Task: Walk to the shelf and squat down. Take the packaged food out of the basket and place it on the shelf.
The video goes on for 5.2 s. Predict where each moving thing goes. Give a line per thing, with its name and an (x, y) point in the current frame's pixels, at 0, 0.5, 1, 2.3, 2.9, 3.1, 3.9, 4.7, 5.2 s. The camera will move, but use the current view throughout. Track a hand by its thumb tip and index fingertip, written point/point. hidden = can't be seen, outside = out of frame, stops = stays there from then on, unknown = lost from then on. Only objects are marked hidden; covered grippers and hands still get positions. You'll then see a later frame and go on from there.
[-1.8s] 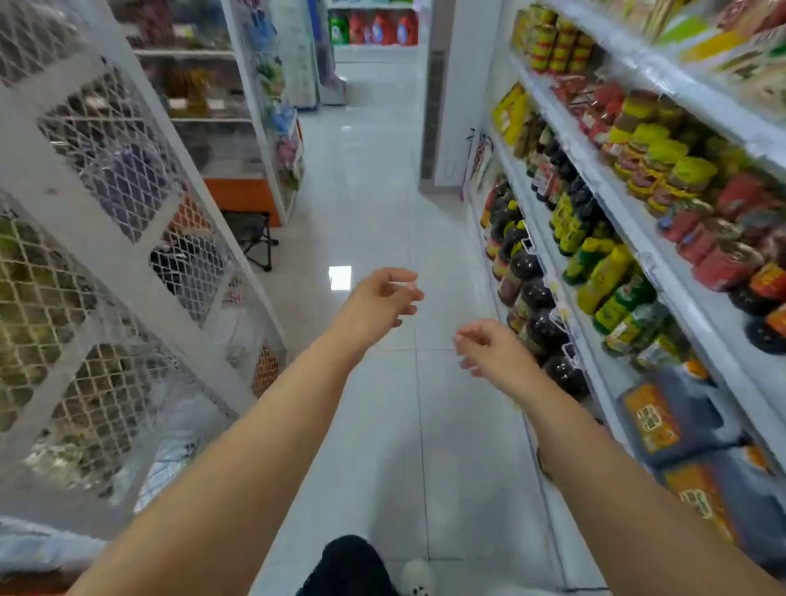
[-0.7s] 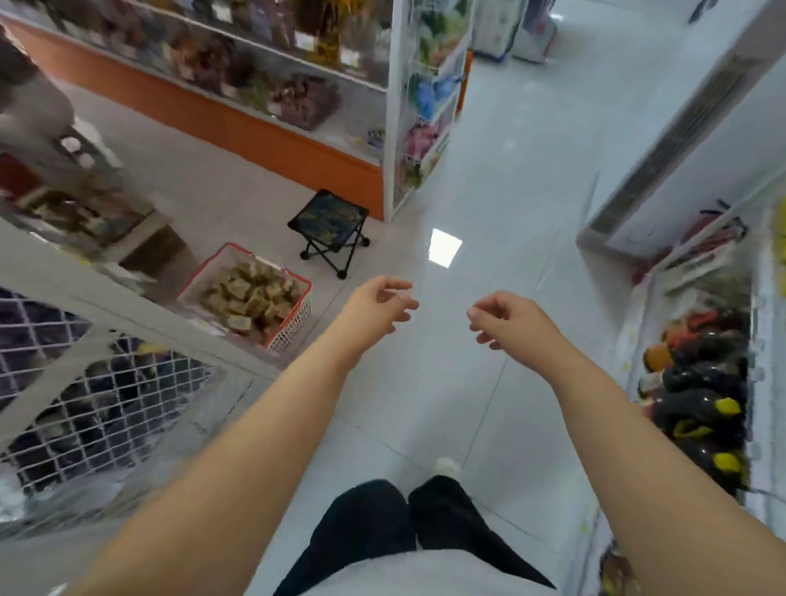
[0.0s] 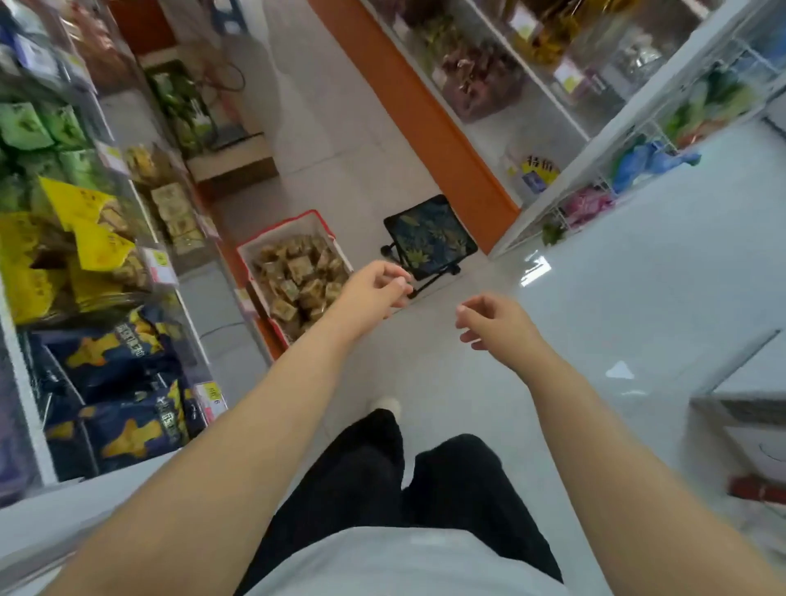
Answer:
tan wrapped cracker pack: hidden hidden hidden hidden hidden hidden (307, 282) (284, 289) (285, 288)
left hand: (399, 279)/(409, 279) (328, 190)/(337, 190) (296, 165)/(305, 158) (245, 234)/(243, 224) (297, 299)/(297, 300) (293, 295)/(304, 301) (306, 284)/(298, 296) (292, 292)/(285, 301) (292, 294)/(283, 300)
right hand: (457, 305)/(456, 310) (407, 170)/(402, 172) (349, 108)/(346, 118) (251, 189)/(253, 193) (312, 272)/(314, 273) (313, 283)/(313, 274) (327, 278)/(292, 278) (302, 288)/(269, 290) (303, 289)/(268, 287)

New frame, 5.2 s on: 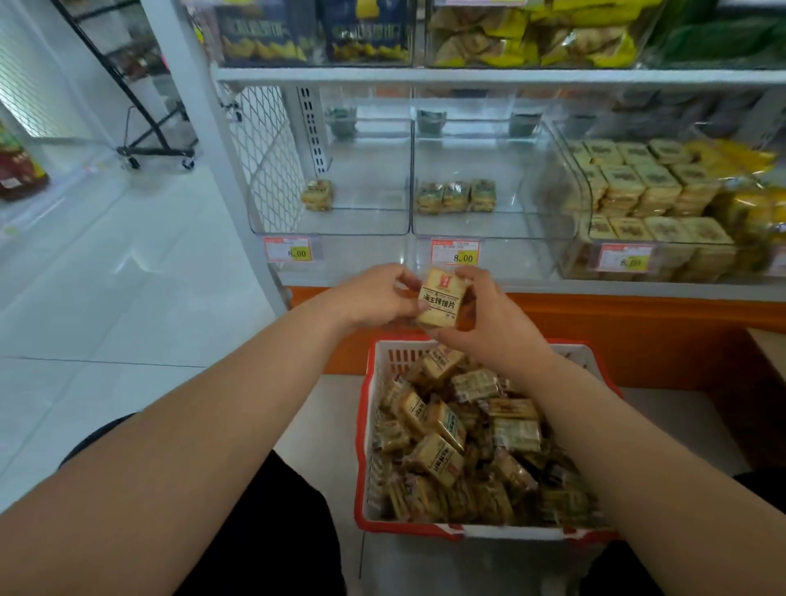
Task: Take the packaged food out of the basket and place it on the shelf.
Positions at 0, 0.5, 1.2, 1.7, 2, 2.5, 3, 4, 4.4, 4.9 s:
tan wrapped cracker pack: (442, 299) (340, 167) (346, 194) (352, 194) (353, 200) (363, 199) (351, 200) stops
left hand: (425, 305)/(421, 288) (313, 201)/(313, 197) (329, 226)/(323, 206) (349, 214)/(350, 180) (351, 222)/(351, 178) (363, 214)/(372, 188) (343, 209)/(361, 186) (427, 388)/(426, 371) (423, 387)/(424, 385) (436, 360)/(446, 332)
right hand: (428, 331)/(453, 268) (338, 198)/(357, 151) (333, 206)/(366, 186) (404, 183)/(398, 185) (404, 184)/(395, 186) (405, 181)/(394, 186) (402, 179)/(398, 165) (457, 411)/(446, 395) (451, 389)/(440, 372) (457, 356)/(456, 354)

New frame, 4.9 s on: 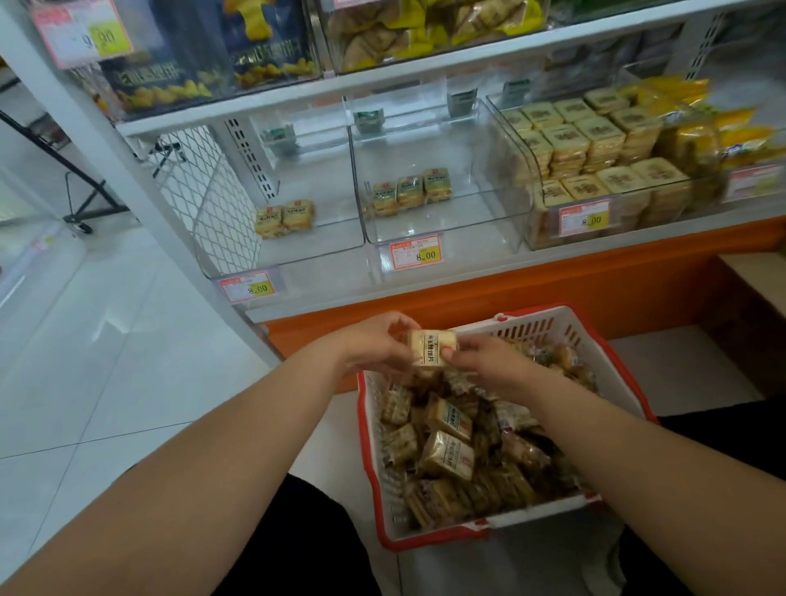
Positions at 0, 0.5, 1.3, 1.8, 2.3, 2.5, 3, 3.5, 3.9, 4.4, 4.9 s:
tan wrapped cracker pack: (432, 348) (387, 302) (316, 190) (324, 212) stops
tan wrapped cracker pack: (448, 456) (448, 456) (448, 456) (448, 456) (448, 456) (448, 456) (448, 456) (422, 398) (416, 336) (357, 253) (335, 190)
left hand: (418, 363)/(423, 332) (389, 328)/(405, 239) (328, 208)/(315, 174) (326, 226)/(323, 194) (336, 232)/(329, 197) (330, 218)/(332, 210) (446, 427)/(431, 420) (418, 406)/(407, 391) (425, 362)/(387, 325) (367, 274)/(356, 208) (346, 205)/(324, 173)
right hand: (439, 353)/(439, 350) (393, 272)/(390, 268) (335, 235)/(334, 206) (347, 233)/(337, 202) (354, 228)/(345, 191) (372, 221)/(362, 199) (457, 365)/(451, 367) (443, 368)/(445, 371) (421, 326)/(435, 318) (362, 216)/(376, 201) (371, 216)/(378, 216)

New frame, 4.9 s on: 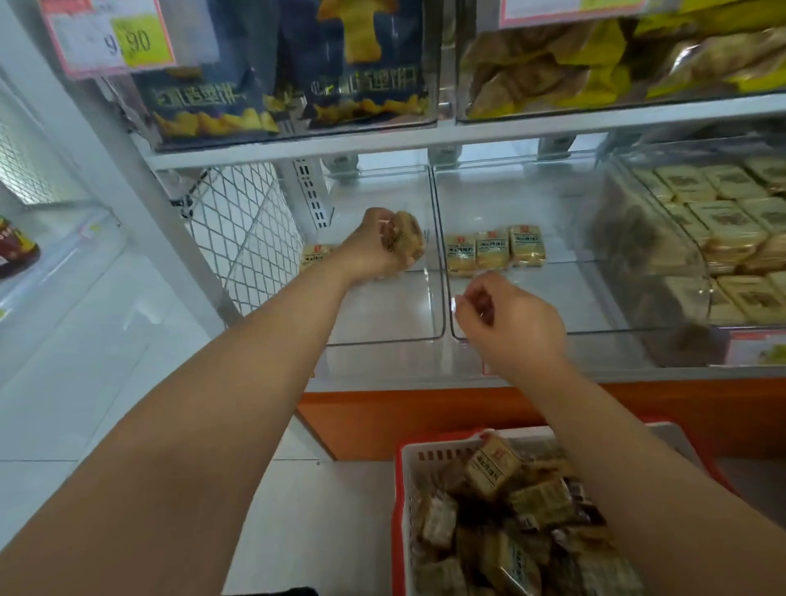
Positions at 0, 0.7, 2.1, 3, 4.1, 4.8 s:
tan wrapped cracker pack: (404, 237) (415, 250) stops
green-label cracker pack: (512, 563) (512, 563) (512, 563) (604, 464) (592, 232) (591, 246)
left hand: (417, 261)/(394, 216) (418, 269)/(416, 229) (503, 512)/(489, 507) (609, 516)/(597, 398) (616, 255)/(577, 211) (531, 279)/(535, 208)
right hand: (459, 296)/(465, 294) (458, 311)/(463, 303) (544, 535)/(538, 526) (623, 467)/(618, 419) (676, 318)/(661, 285) (674, 314)/(656, 292)

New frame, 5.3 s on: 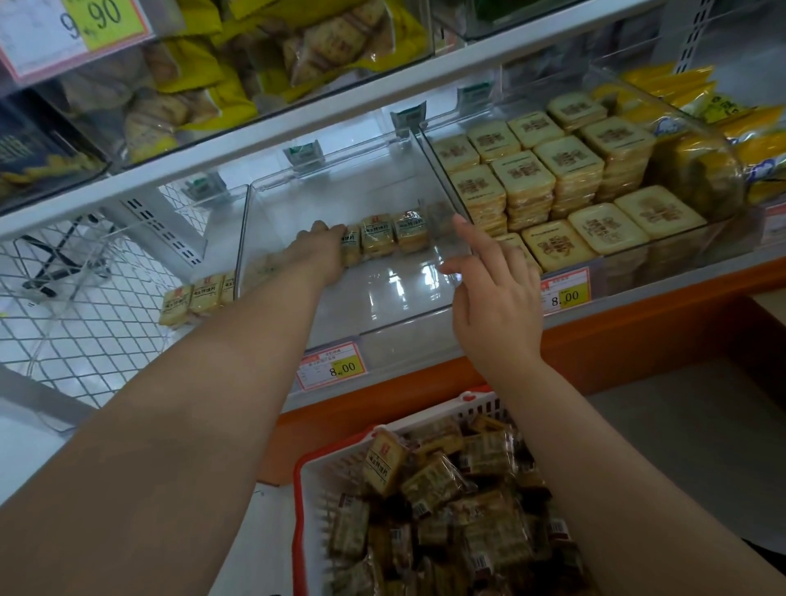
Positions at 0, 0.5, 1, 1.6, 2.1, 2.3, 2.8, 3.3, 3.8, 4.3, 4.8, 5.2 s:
tan wrapped cracker pack: (480, 518) (480, 518) (480, 518) (480, 518) (480, 518) (480, 518) (476, 509) (396, 486) (262, 453) (118, 336) (165, 353) (167, 355)
left hand: (339, 266)/(341, 230) (427, 244)/(412, 205) (420, 236)/(405, 213) (365, 261)/(355, 228) (383, 267)/(384, 242) (374, 339)/(385, 322) (419, 506)/(424, 493) (385, 480)/(375, 445) (306, 482)/(268, 383) (164, 368)/(141, 320) (174, 364)/(173, 322) (170, 361)/(188, 323)
right hand: (462, 282)/(445, 272) (460, 281)/(446, 277) (462, 280)/(447, 280) (461, 279)/(446, 279) (463, 282)/(445, 257) (464, 334)/(456, 302) (488, 515)/(486, 487) (417, 446)/(406, 429) (296, 426)/(308, 429) (208, 345)/(218, 307) (238, 370)/(233, 337) (240, 371)/(236, 336)

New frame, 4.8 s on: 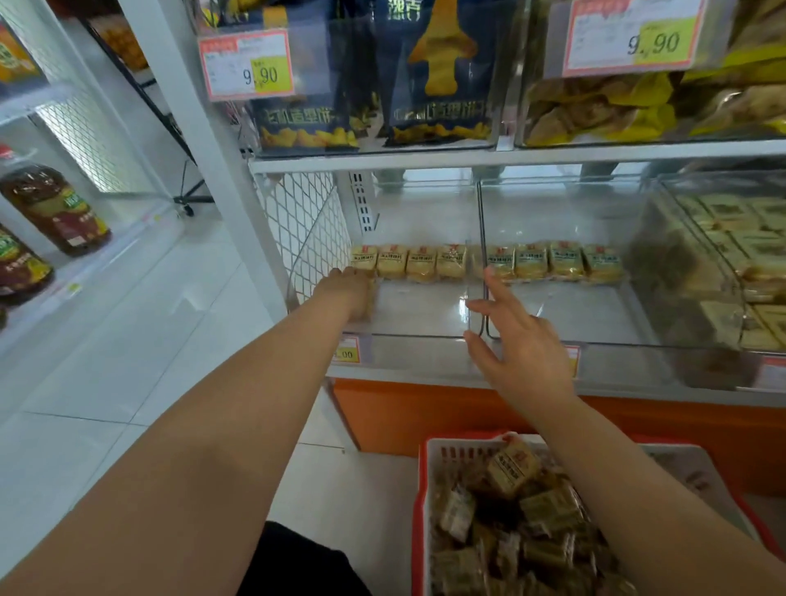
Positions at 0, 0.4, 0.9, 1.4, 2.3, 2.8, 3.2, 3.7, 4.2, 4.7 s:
tan wrapped cracker pack: hidden hidden hidden (570, 582) (593, 548) (575, 502) (492, 442) (389, 297) (382, 292) (382, 293)
left hand: (362, 308)/(364, 273) (359, 304)/(376, 278) (364, 307)/(374, 277) (474, 330)/(480, 319) (565, 496)/(578, 514) (555, 504)/(560, 446) (475, 407)/(485, 400) (346, 267)/(357, 270) (377, 302)/(383, 295) (366, 303)/(382, 283)
right hand: (465, 334)/(467, 305) (465, 335)/(468, 304) (466, 337)/(467, 301) (541, 462)/(539, 435) (620, 565)/(596, 522) (590, 494)/(576, 457) (511, 483)/(496, 381) (390, 317)/(393, 280) (379, 298)/(388, 294) (373, 308)/(384, 300)

